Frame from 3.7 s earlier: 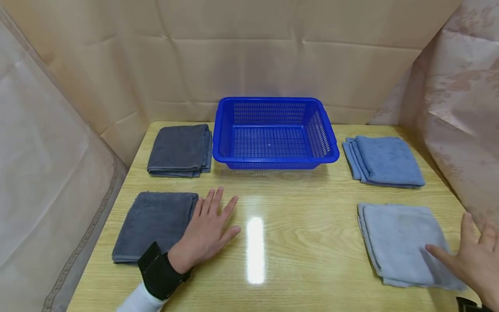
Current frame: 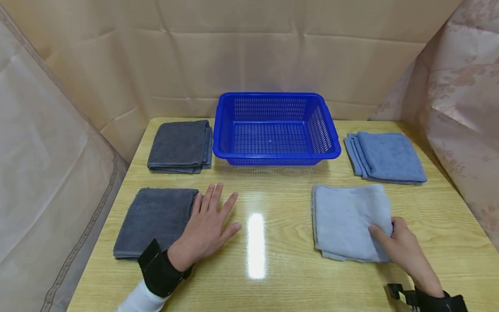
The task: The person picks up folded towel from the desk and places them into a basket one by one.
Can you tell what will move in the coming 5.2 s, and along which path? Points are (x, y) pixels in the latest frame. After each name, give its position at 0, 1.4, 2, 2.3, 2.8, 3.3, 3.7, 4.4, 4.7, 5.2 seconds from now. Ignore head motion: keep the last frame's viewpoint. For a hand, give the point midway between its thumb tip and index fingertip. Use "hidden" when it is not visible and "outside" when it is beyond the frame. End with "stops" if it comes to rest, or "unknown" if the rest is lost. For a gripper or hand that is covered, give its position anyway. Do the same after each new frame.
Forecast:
pale blue folded towel: (352, 222) (319, 216) (311, 215) (305, 214) (299, 212) (294, 212) (292, 212) (290, 213) (289, 213) (284, 213)
right hand: (381, 222) (344, 214) (335, 214) (329, 212) (322, 211) (318, 209) (315, 209) (313, 211) (312, 211) (306, 210)

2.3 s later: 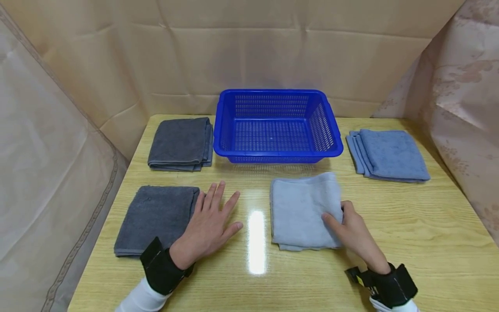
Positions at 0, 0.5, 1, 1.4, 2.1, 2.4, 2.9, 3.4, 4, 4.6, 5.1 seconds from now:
pale blue folded towel: (306, 212) (300, 211) (295, 211) (293, 211) (291, 212) (290, 212) (285, 211) (282, 210) (281, 206) (283, 190) hidden
right hand: (330, 210) (324, 209) (319, 207) (317, 207) (314, 209) (313, 210) (308, 209) (305, 209) (295, 209) (297, 191) unknown

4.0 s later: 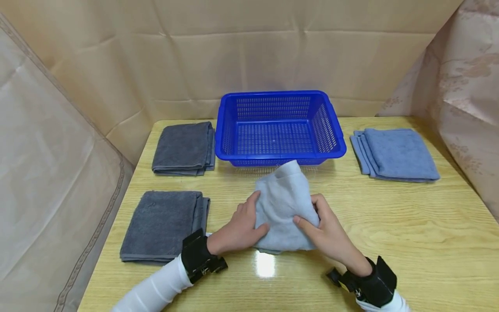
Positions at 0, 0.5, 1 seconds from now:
pale blue folded towel: (285, 208) (286, 192) hidden
right hand: (299, 211) (300, 193) unknown

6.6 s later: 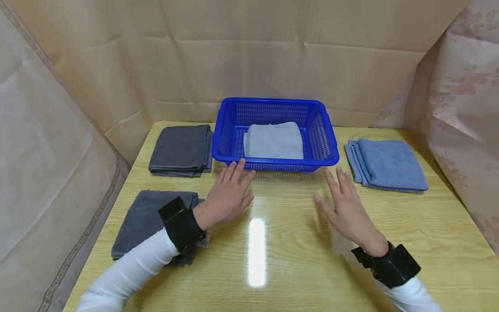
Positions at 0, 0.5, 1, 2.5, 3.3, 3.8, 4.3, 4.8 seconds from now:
medium blue folded towel: (387, 165) (387, 165) (387, 165) (382, 163) hidden hidden hidden (378, 183)
right hand: (323, 183) (366, 163) (397, 147) (413, 169) unknown

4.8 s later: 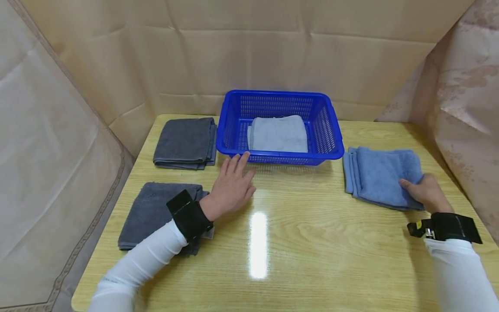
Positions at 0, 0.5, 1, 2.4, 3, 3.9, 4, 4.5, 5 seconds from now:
medium blue folded towel: (383, 178) (377, 186) (368, 195) (331, 205) (317, 206) (299, 208) (298, 207) (295, 205) (291, 195)
left hand: (254, 180) (253, 180) (253, 180) (254, 185) (258, 190) (271, 201) (272, 201) (270, 193) (275, 195)
right hand: (411, 180) (404, 189) (394, 196) (356, 204) (341, 204) (322, 205) (321, 205) (313, 202) (313, 193)

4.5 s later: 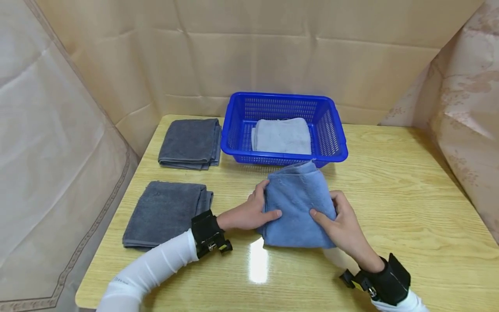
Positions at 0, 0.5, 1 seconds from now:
medium blue folded towel: (298, 206) (295, 196) (299, 152)
left hand: (274, 194) (279, 196) (273, 149)
right hand: (316, 204) (317, 194) (325, 158)

